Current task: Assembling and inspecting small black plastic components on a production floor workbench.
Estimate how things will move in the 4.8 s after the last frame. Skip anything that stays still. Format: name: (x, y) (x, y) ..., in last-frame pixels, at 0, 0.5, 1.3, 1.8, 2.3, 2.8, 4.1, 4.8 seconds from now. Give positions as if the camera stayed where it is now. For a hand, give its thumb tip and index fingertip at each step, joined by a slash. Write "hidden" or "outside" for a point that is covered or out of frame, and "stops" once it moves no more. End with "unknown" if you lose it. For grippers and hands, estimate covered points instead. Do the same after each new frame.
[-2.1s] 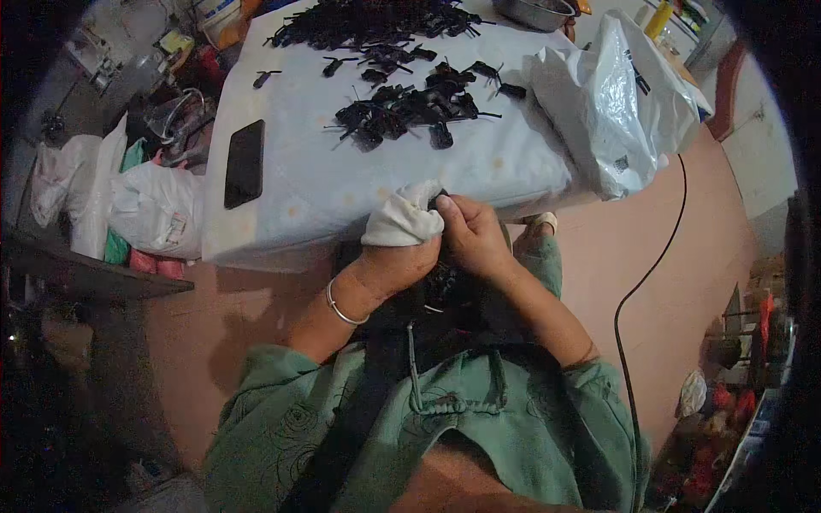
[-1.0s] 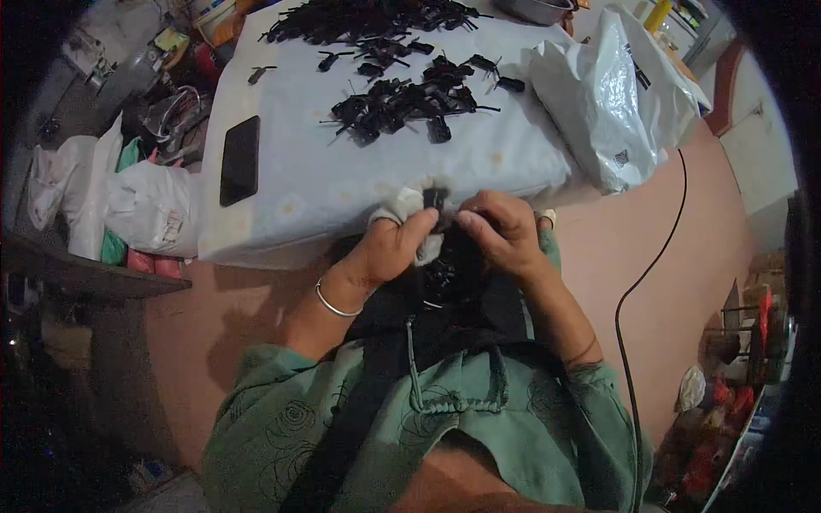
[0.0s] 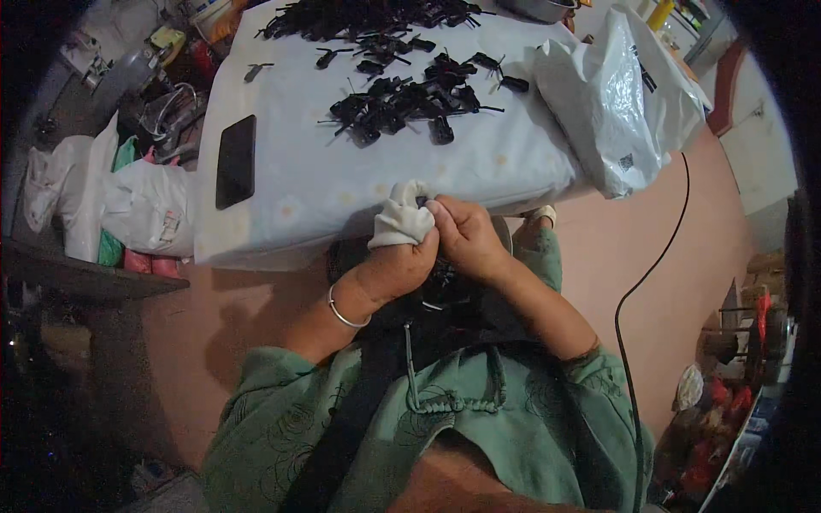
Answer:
black plastic component: (441, 130) (441, 130) (444, 194) (446, 206) (440, 205) (428, 195) hidden hidden
black plastic component: hidden hidden hidden hidden hidden hidden (426, 112) (434, 198)
left hand: (427, 222)/(432, 202) (444, 219)/(449, 191) (439, 212)/(448, 182) (444, 220)/(445, 199) (446, 216)/(446, 202) (433, 209)/(434, 179) (411, 185)/(413, 163) (439, 215)/(443, 191)
right hand: (428, 206)/(433, 223) (445, 157)/(458, 166) (463, 222)/(469, 196) (454, 206)/(471, 214) (444, 206)/(446, 222) (449, 227)/(452, 220) (446, 136)/(454, 133) (446, 190)/(457, 201)

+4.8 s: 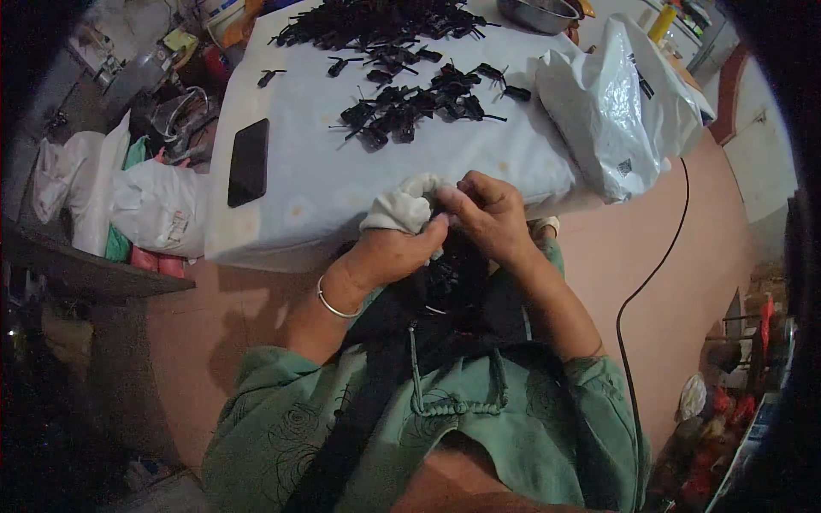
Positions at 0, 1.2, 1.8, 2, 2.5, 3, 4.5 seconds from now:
black plastic component: hidden hidden hidden hidden (440, 170) (444, 195) (444, 199)
left hand: (442, 216)/(446, 194) (434, 213)/(440, 199) (446, 221)/(446, 211) (447, 211)/(448, 195) (444, 185)/(436, 166) (445, 209)/(448, 190) (447, 213)/(457, 193)
right hand: (448, 193)/(459, 204) (442, 211)/(446, 219) (451, 198)/(452, 210) (503, 134)/(508, 130) (475, 205)/(470, 196) (454, 193)/(464, 209) (456, 204)/(459, 210)

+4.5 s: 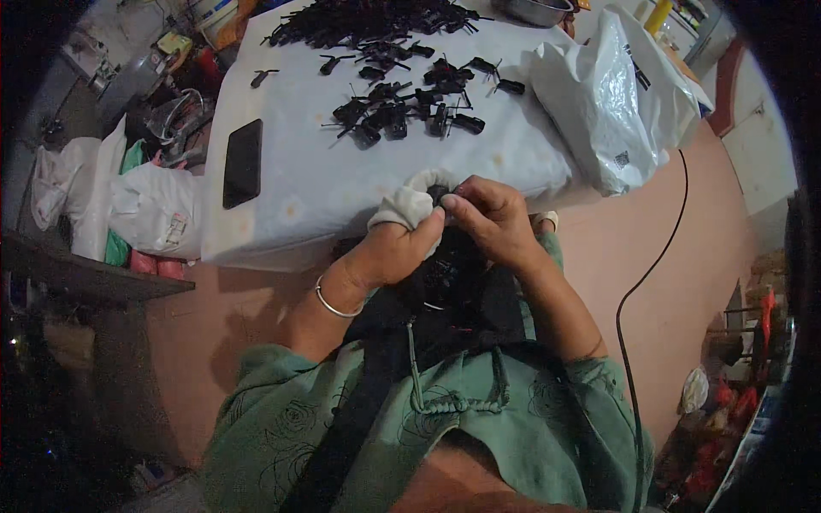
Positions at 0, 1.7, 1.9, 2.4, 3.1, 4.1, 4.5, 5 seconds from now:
black plastic component: (468, 124) (452, 202) (458, 194) (425, 166) (441, 192) (420, 183) (443, 201) (442, 200)
left hand: (441, 210)/(451, 189) (432, 191)/(431, 167) (450, 211)/(453, 181) (424, 177)/(421, 162) (435, 204)/(437, 179) (427, 195)/(428, 174) (440, 217)/(448, 194) (443, 222)/(440, 201)
right hand: (450, 200)/(454, 206) (468, 206)/(479, 194) (458, 216)/(463, 200) (430, 258)/(445, 241) (438, 232)/(456, 223) (458, 221)/(459, 215) (454, 211)/(457, 217) (445, 199)/(452, 217)

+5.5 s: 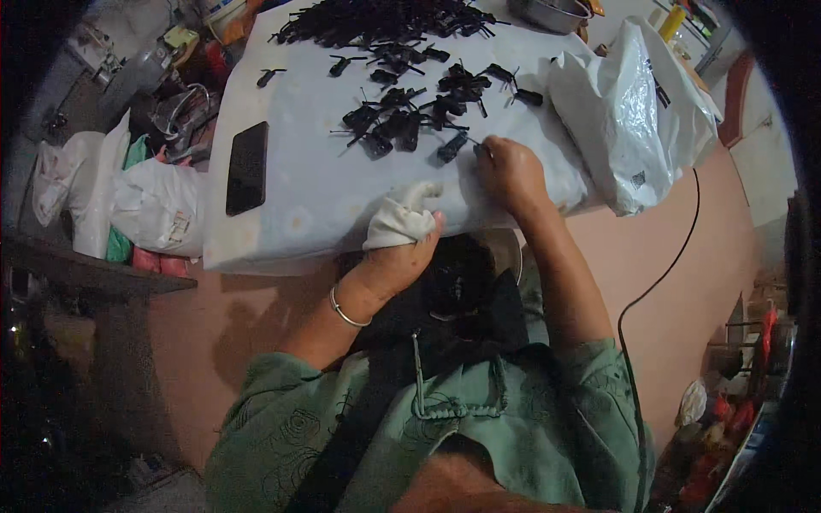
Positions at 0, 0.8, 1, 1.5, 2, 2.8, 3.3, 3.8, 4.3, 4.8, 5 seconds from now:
black plastic component: (450, 149) (464, 230) (456, 221) (443, 200) (450, 218) hidden hidden hidden hidden hidden hidden
black plastic component: hidden hidden hidden hidden hidden (452, 114) (473, 225) (467, 234) (468, 236) (464, 228) (455, 227)
left hand: (441, 214)/(440, 209) (465, 249)/(470, 224) (457, 236)/(458, 214) (447, 213)/(446, 188) (451, 230)/(454, 206) (426, 224)/(428, 216) (443, 244)/(458, 230) (466, 261)/(473, 239) (461, 255)/(467, 234) (463, 239)/(464, 227) (459, 244)/(457, 231)
right hand: (479, 149)/(489, 151) (469, 218)/(488, 218) (467, 226)/(481, 234) (465, 222)/(466, 228) (462, 226)/(467, 234) (445, 140)/(456, 138) (484, 210)/(493, 221) (487, 234)/(480, 226) (464, 237)/(488, 228) (465, 232)/(466, 241) (457, 223)/(444, 238)

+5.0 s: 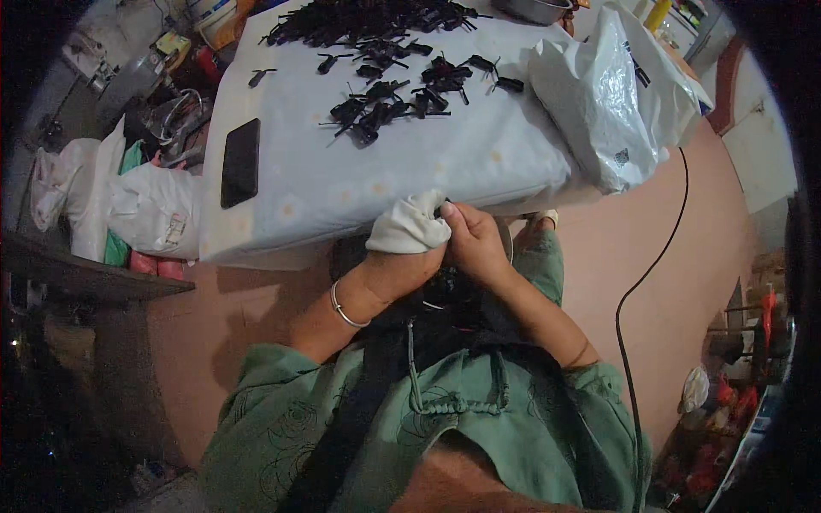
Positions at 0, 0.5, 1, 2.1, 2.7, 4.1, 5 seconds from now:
black plastic component: (441, 209) (418, 185) (428, 201) hidden hidden hidden hidden
black plastic component: hidden hidden hidden (435, 138) (442, 184) (432, 195) hidden
black plastic component: hidden hidden hidden (441, 121) (441, 121) (441, 121) (414, 158)
left hand: (446, 224)/(444, 212) (422, 197)/(424, 177) (428, 219)/(430, 205) (419, 187)/(421, 172) (437, 201)/(438, 174) (435, 216)/(435, 198) (395, 177)/(405, 173)
right hand: (444, 206)/(432, 221) (456, 223)/(458, 215) (448, 219)/(453, 227) (461, 165)/(463, 159) (447, 185)/(454, 196) (435, 207)/(437, 217) (449, 186)/(457, 182)

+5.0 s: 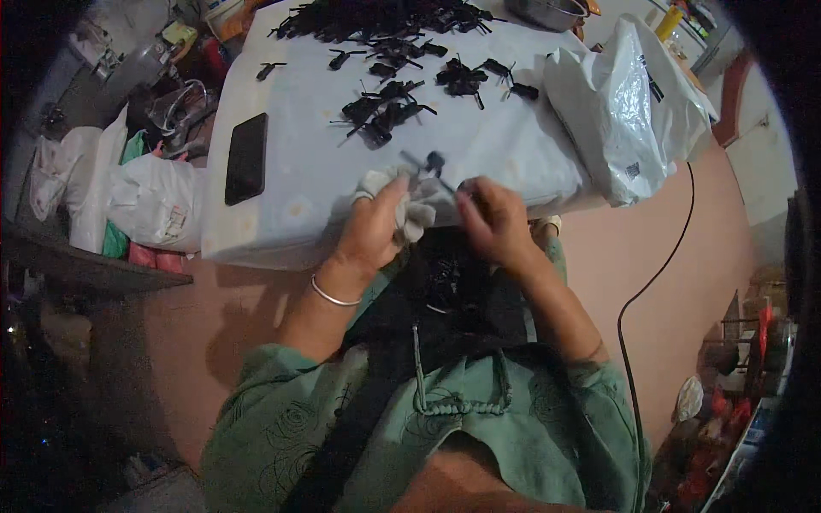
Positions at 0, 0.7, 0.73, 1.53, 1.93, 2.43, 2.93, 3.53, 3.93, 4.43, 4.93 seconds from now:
black plastic component: (434, 164) (454, 202) (455, 202) (430, 191) (443, 204) (451, 230) hidden hidden hidden hidden hidden
black plastic component: hidden hidden hidden hidden hidden hidden (422, 115) (454, 159) (469, 162) (445, 187) (452, 200)
left hand: (408, 180)/(418, 176) (449, 218)/(450, 200) (449, 216)/(449, 197) (432, 207)/(435, 204) (442, 217)/(447, 203) (445, 227)/(445, 202) (392, 138)/(400, 123) (409, 174)/(409, 151) (425, 172)/(426, 157) (441, 206)/(443, 178) (449, 213)/(451, 197)
right hand: (462, 192)/(470, 188) (454, 206)/(461, 218) (453, 207)/(459, 219) (462, 227)/(463, 217) (454, 217)/(460, 226) (467, 216)/(475, 226) (445, 129)/(451, 123) (460, 172)/(472, 159) (467, 169)/(474, 159) (447, 219)/(453, 199) (453, 209)/(456, 220)

